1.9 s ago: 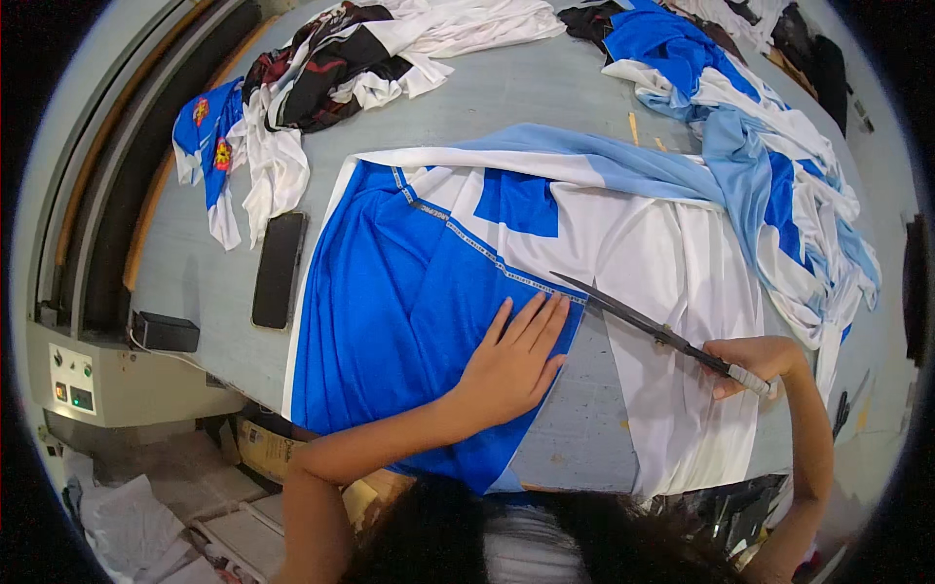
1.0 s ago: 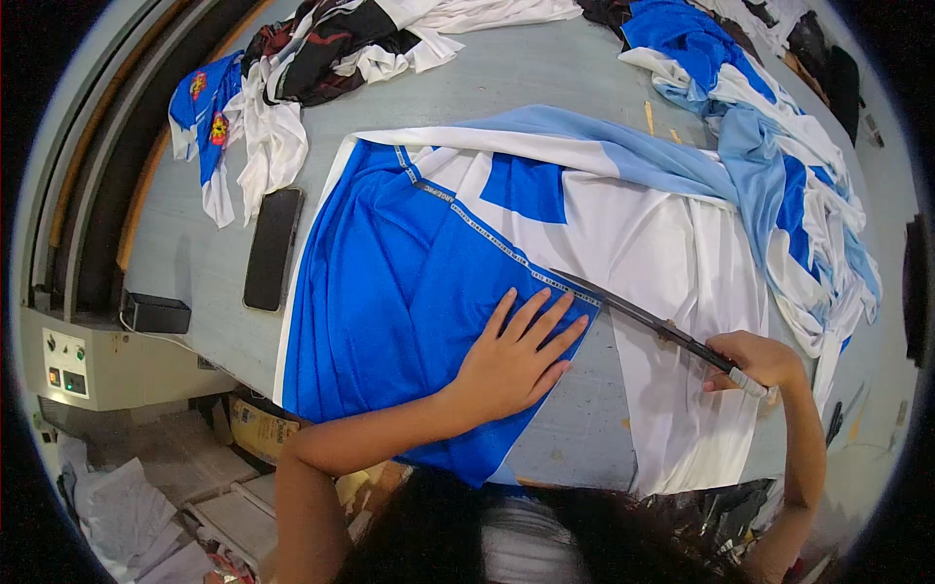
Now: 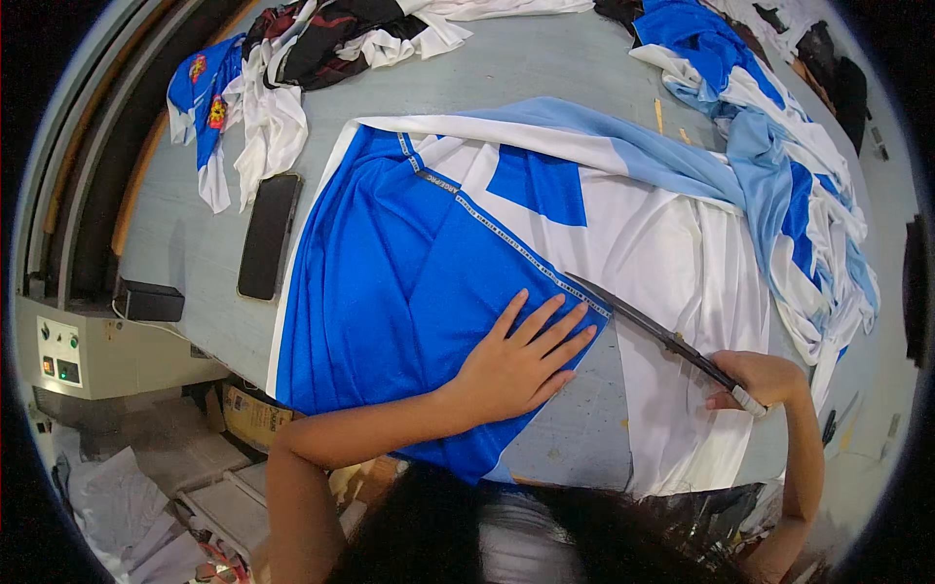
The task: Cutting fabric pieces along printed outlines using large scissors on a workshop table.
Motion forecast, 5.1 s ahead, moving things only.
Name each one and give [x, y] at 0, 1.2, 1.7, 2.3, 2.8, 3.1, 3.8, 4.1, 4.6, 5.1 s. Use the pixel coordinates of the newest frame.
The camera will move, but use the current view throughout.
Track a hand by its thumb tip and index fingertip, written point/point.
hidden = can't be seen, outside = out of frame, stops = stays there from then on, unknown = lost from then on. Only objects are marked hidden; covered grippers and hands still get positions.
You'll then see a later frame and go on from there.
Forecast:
large black scissors with wrapped handle: [675, 343] [634, 325] [615, 305] [608, 298] [588, 270] [598, 302] [597, 315] [586, 306] [568, 300] [528, 282]
blue fabric panel with orange lettering: [416, 304] [416, 304] [416, 304] [416, 304] [418, 315] [411, 339] [429, 323] stops
white and light blue printed fabric sheet: [687, 255] [687, 255] [687, 255] [687, 255] [687, 255] [687, 255] [668, 234] [675, 246] stops
left hand: [569, 376]/[591, 329] [575, 395]/[600, 350] [579, 409]/[602, 367] [581, 416]/[604, 376] [501, 321]/[491, 256] [513, 356]/[497, 301] [424, 192]/[413, 120] [403, 223]/[408, 126] [399, 230]/[408, 129] [407, 233]/[409, 128]
right hand: [706, 407]/[720, 384] [657, 398]/[684, 391] [637, 375]/[671, 376] [629, 363]/[663, 363] [620, 343]/[660, 330] [639, 376]/[671, 342] [637, 381]/[663, 374] [618, 371]/[647, 369] [594, 365]/[634, 364] [547, 352]/[601, 365]

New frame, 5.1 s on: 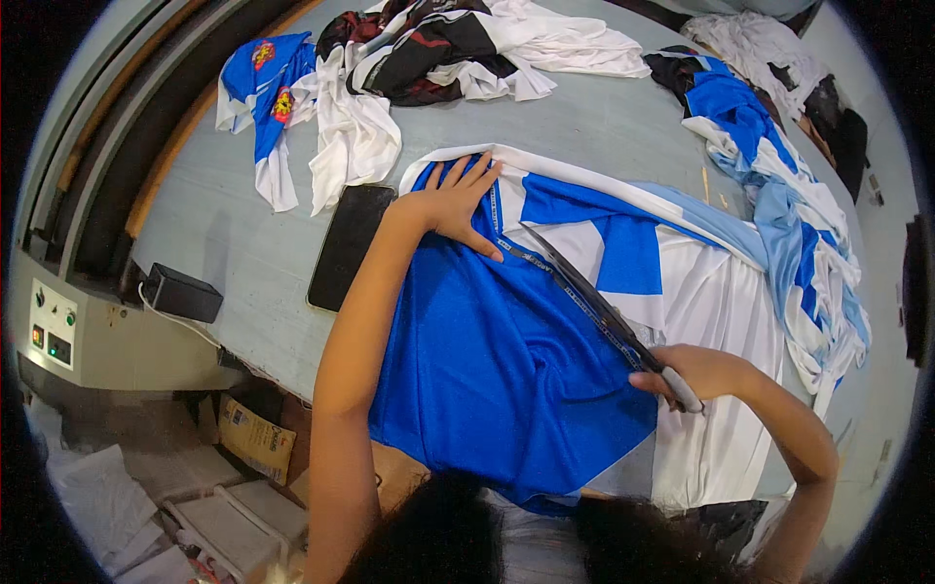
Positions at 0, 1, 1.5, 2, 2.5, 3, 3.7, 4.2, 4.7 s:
large black scissors with wrapped handle: [609, 318] [590, 311] [588, 336] [622, 387] [647, 398] [613, 348] [536, 337] [501, 344] [500, 318]
blue fabric panel with orange lettering: [494, 358] [491, 359] [489, 360] [486, 364] [490, 356] [489, 368] [482, 374] stops
right hand: [630, 377]/[663, 390] [601, 364]/[643, 378] [603, 399]/[635, 407] [640, 456]/[676, 418] [664, 468]/[691, 448] [640, 406]/[656, 418] [534, 385]/[573, 411] [508, 351]/[524, 400] [498, 325]/[515, 377]

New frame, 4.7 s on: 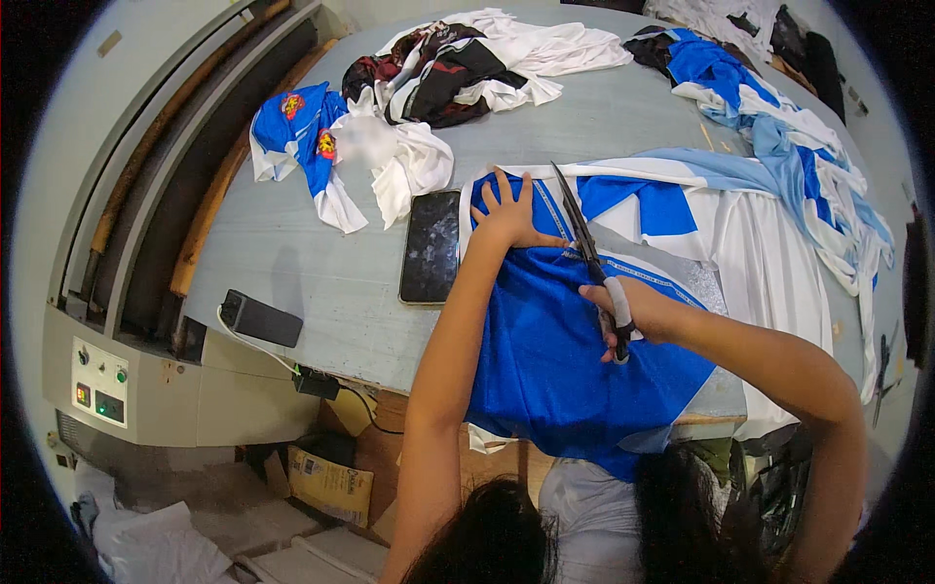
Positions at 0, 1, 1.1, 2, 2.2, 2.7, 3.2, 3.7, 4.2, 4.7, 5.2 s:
large black scissors with wrapped handle: [589, 254] [772, 316] [804, 323] [867, 338] stops
blue fabric panel with orange lettering: [570, 347] [579, 331] [579, 331] [567, 328] [549, 326] [592, 272] [659, 254] [680, 271] [683, 243] [670, 242] [686, 243]
white and light blue printed fabric sheet: [745, 241] [767, 240] [763, 235] [816, 251] [797, 250] [856, 256] [870, 263] stops
left hand: [565, 252]/[522, 175] [590, 207]/[554, 164] [636, 235]/[603, 178] [537, 250]/[523, 223] [524, 310]/[489, 278] [643, 225]/[615, 187] [661, 223]/[633, 195] [579, 210]/[565, 174] [665, 244]/[654, 207] [627, 323]/[596, 283] [590, 273]/[558, 236]
right hand: [579, 283]/[604, 326] [754, 377]/[760, 384] [776, 385]/[780, 387] [779, 300]/[795, 262] [754, 255]/[750, 239] [797, 247]/[802, 233] [759, 317]/[760, 271] [803, 357]/[803, 336] [791, 378]/[794, 362] stops

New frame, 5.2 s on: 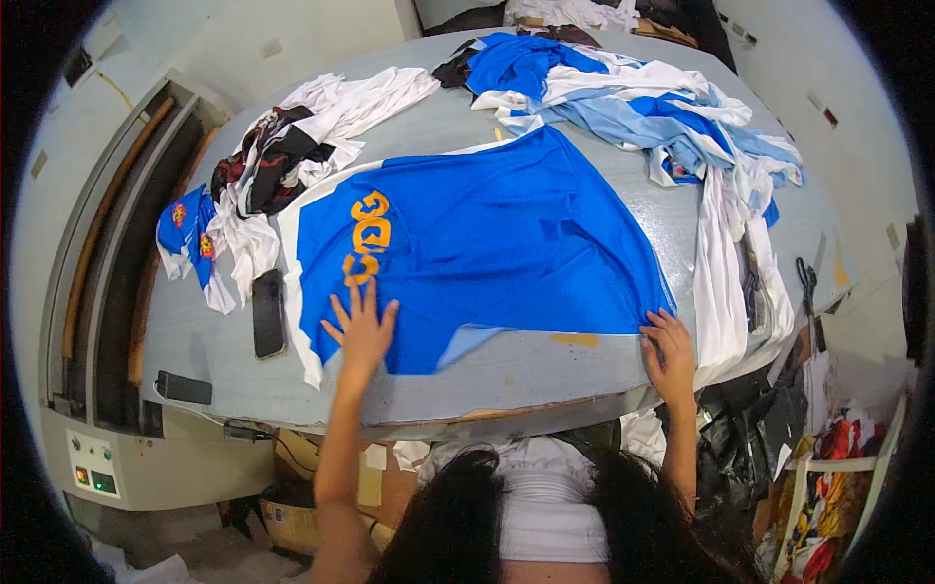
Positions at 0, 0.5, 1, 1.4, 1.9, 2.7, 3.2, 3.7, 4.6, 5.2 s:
blue fabric panel with orange lettering: [482, 251] [475, 251] [474, 252] [475, 252] [475, 251] [476, 274] [479, 267] [458, 269] [446, 267] [469, 239]
left hand: [394, 305]/[365, 281] [320, 269]/[304, 253] [317, 273]/[302, 259] unknown
right hand: [648, 341]/[647, 330] [652, 338]/[653, 324] [655, 338]/[654, 328] [657, 340]/[655, 330] [607, 362]/[610, 335] [609, 373]/[606, 368] [600, 394]/[598, 389] [581, 373]/[582, 351] [575, 376]/[565, 352] [759, 325]/[764, 318]

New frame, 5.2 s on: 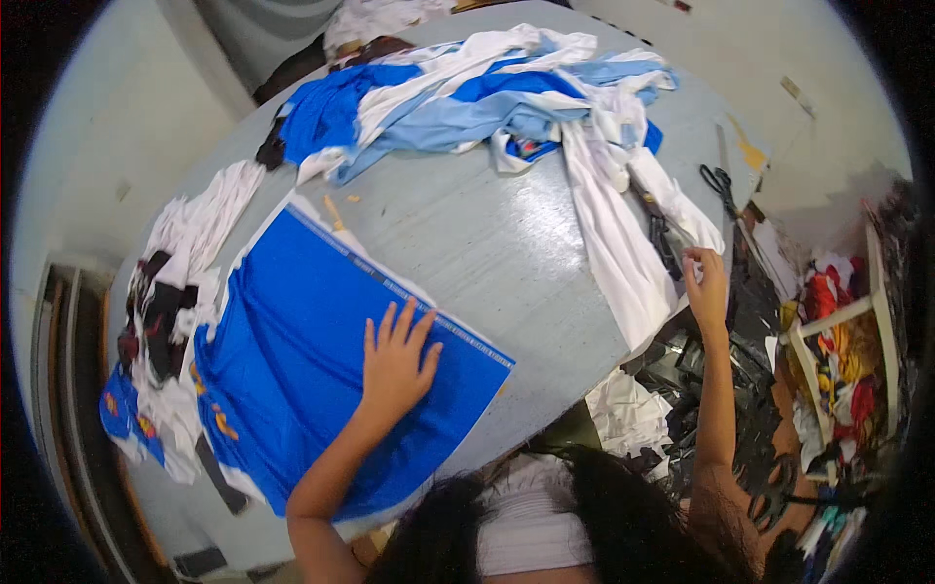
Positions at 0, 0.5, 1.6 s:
large black scissors with wrapped handle: [656, 225] [665, 224] [733, 169]
blue fabric panel with orange lettering: [329, 350] [336, 385] [318, 395]
left hand: [431, 344]/[422, 310] [346, 413]/[310, 393] [411, 429]/[397, 397]
right hand: [686, 262]/[688, 251] [679, 247]/[682, 251] [744, 210]/[744, 202]

